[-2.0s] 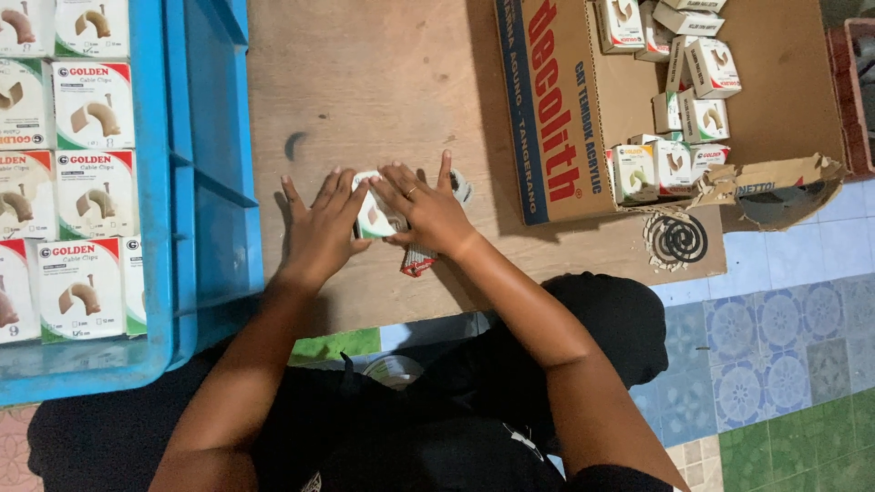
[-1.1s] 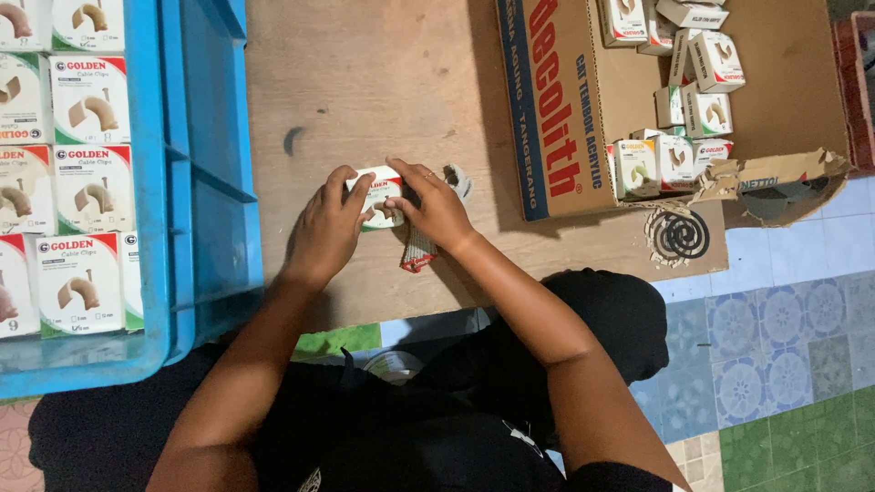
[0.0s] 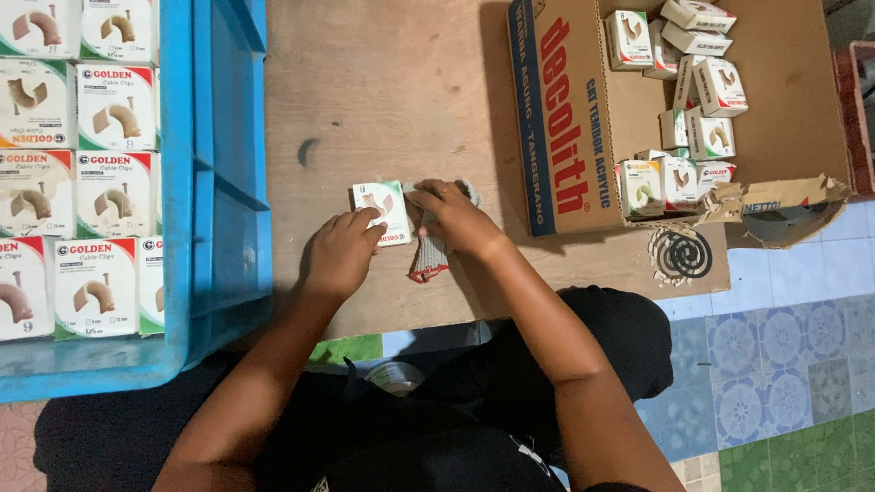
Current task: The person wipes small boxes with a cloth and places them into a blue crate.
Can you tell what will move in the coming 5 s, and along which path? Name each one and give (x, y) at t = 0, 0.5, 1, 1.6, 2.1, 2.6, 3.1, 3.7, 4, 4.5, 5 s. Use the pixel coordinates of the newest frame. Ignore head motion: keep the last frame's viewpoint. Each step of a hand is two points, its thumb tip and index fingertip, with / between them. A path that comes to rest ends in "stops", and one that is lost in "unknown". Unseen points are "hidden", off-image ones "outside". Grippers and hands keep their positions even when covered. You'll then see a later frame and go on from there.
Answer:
gray cloth glove with red cuff: (435, 230) (434, 214) (427, 215) (423, 216) (425, 212) (426, 213) (437, 211) (440, 214) (437, 222) (432, 223) (418, 245)
left hand: (376, 248)/(381, 231) (375, 252)/(370, 213) (365, 253)/(362, 205) (366, 256)/(358, 204) (364, 253)/(359, 199) (364, 252)/(355, 186) (366, 252)/(357, 182) (365, 253)/(355, 182) (366, 255)/(357, 187) stops
right hand: (421, 231)/(411, 197) (409, 263)/(388, 227) (373, 259)/(390, 196) (370, 280)/(365, 227) (365, 290)/(364, 226) (365, 293)/(366, 229) (369, 246)/(381, 187) (363, 242)/(372, 188) (373, 235)/(383, 184) (373, 273)/(383, 223) (373, 262)/(382, 209)

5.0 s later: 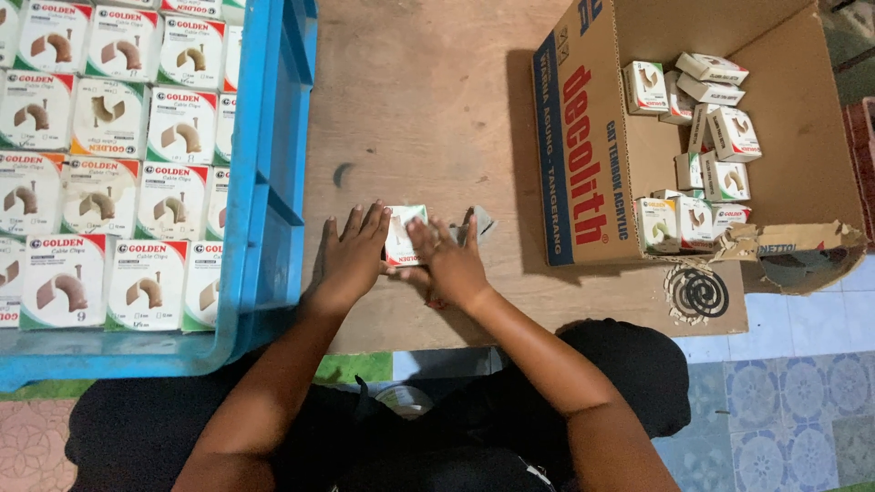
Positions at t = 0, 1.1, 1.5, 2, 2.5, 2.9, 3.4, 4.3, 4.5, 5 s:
gray cloth glove with red cuff: (458, 242) (453, 242) (458, 237) (458, 240) (461, 237) (466, 240) (457, 245) (464, 245) (456, 260) (456, 260)
right hand: (399, 273)/(409, 225) (398, 250)/(417, 202) (387, 273)/(398, 218) (387, 292)/(398, 240) (392, 287)/(396, 238) (386, 277)/(388, 225) (404, 252)/(418, 210) (410, 271)/(426, 226) (416, 264)/(445, 207) (418, 282)/(403, 214)

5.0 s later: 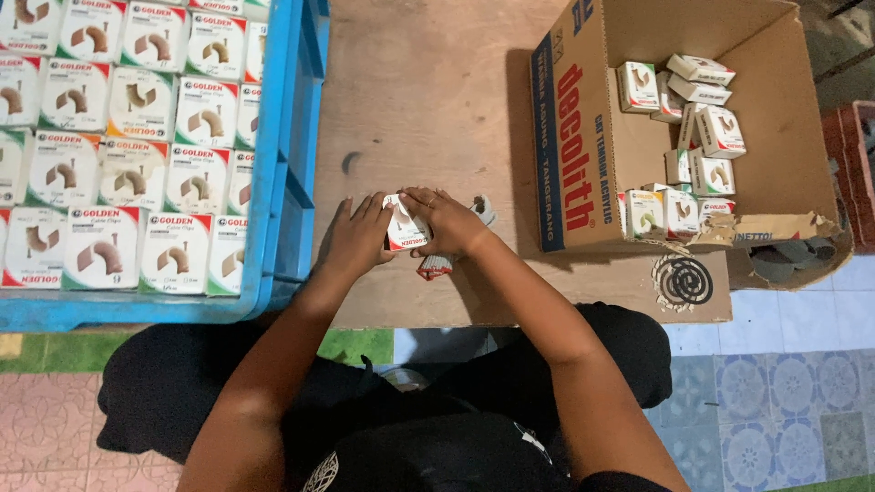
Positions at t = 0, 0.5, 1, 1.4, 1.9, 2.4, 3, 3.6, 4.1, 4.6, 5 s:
small white cable clip box: (406, 221) (390, 230) (45, 252) outside (29, 207) outside outside (10, 245) (5, 277) stops
left hand: (390, 256)/(389, 207) (384, 275)/(373, 201) (163, 285)/(68, 184) (30, 265)/outside (61, 195)/(49, 163) (67, 200)/(66, 197) (32, 228)/(43, 203) (83, 237)/(50, 167) (107, 214)/(26, 147) (83, 240)/(2, 165) (342, 301)/(213, 204)
right hand: (414, 261)/(402, 196) (416, 273)/(389, 199) (221, 266)/(104, 186) (112, 224)/outside (86, 230)/(14, 180) (71, 244)/(41, 195) (87, 216)/(40, 197) (50, 240)/(9, 191) (67, 235)/(12, 180) (55, 272)/(16, 188) (335, 307)/(260, 235)

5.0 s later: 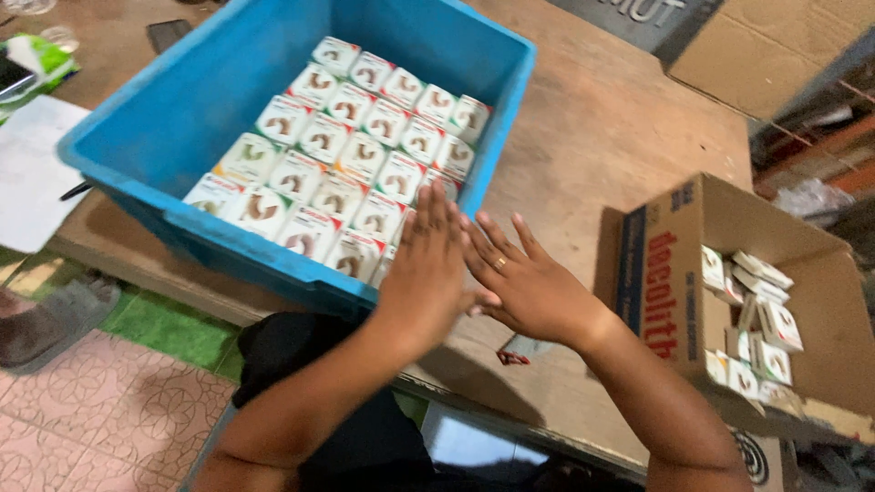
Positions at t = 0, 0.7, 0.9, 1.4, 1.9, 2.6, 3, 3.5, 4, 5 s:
gray cloth glove with red cuff: (524, 347) (538, 328) (539, 333) (527, 324) (551, 294) stops
small white cable clip box: hidden hidden hidden hidden hidden (621, 352) (620, 348) (638, 346) (693, 312) (545, 297)
left hand: (495, 305)/(453, 205) (528, 364)/(520, 310) (526, 370)/(519, 323) (523, 364)/(516, 316) (702, 366)/(714, 315) (620, 372)/(625, 331) (605, 374)/(599, 323) (610, 364)/(624, 314) (671, 309)/(691, 286) (527, 323)/(544, 278)
right hand: (477, 311)/(461, 237) (509, 369)/(518, 324) (507, 374)/(517, 329) (501, 367)/(512, 324) (659, 350)/(697, 318) (665, 374)/(642, 314) (644, 383)/(627, 313) (664, 345)/(654, 315) (698, 346)/(720, 290) (546, 330)/(548, 271)

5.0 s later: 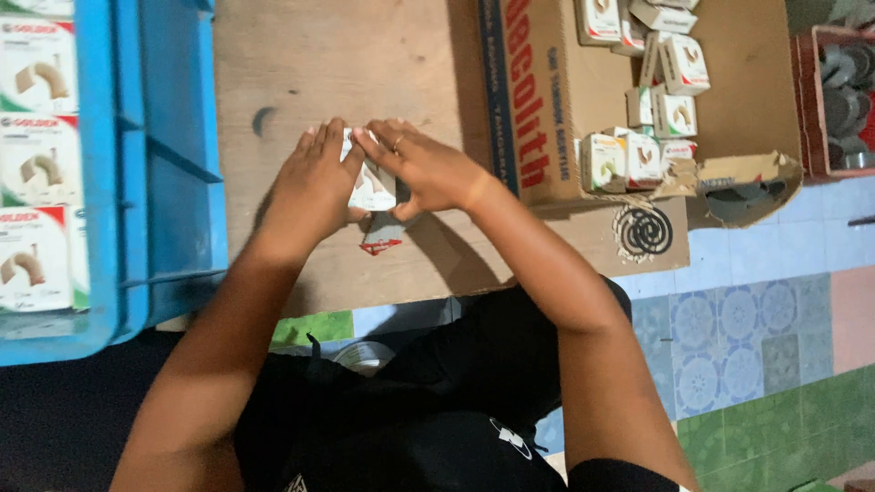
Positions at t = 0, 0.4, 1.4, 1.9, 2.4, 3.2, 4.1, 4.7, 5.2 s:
gray cloth glove with red cuff: (381, 232) (381, 232) (337, 214) (357, 216) (340, 211) (345, 210) (345, 211) (353, 229) (350, 230)
small white cable clip box: (369, 172) (346, 201) (342, 195) (344, 193) (341, 202) (337, 200) (341, 200) (346, 204) (347, 207)
left hand: (359, 218)/(357, 144) (340, 234)/(335, 179) (339, 226)/(341, 182) (341, 223)/(341, 183) (340, 231)/(322, 167) (338, 223)/(320, 158) (341, 238)/(324, 156) (344, 242)/(328, 169) (343, 242)/(327, 172)
right hand: (396, 211)/(356, 132) (367, 238)/(329, 169) (376, 182)/(364, 174) (357, 240)/(345, 211) (335, 252)/(347, 184) (322, 226)/(324, 175) (326, 244)/(324, 200) (364, 264)/(349, 228) (353, 260)/(343, 219)

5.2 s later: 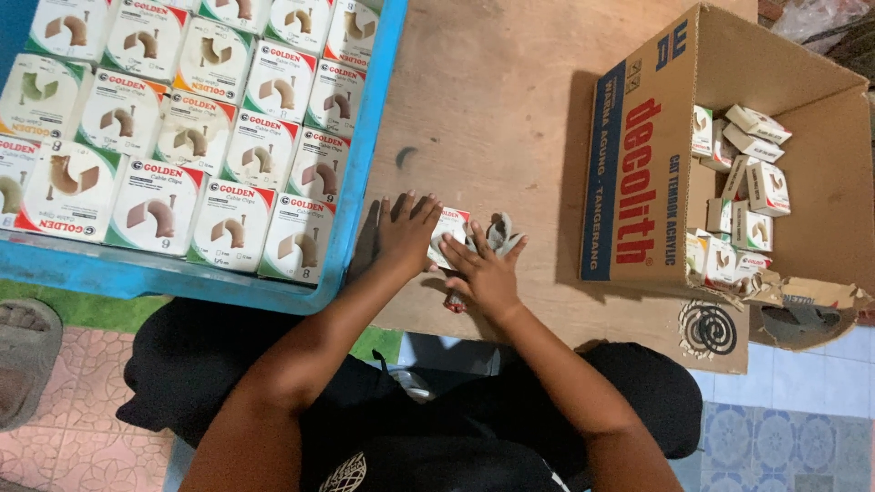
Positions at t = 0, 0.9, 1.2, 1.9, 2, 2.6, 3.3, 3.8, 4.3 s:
right hand: (440, 285)/(440, 247) (435, 248)/(446, 212) (440, 263)/(452, 224) (431, 252)/(451, 215) (426, 282)/(440, 241) (438, 276)/(445, 236) (431, 278)/(433, 239) (448, 242)/(460, 207) (446, 275)/(455, 236)

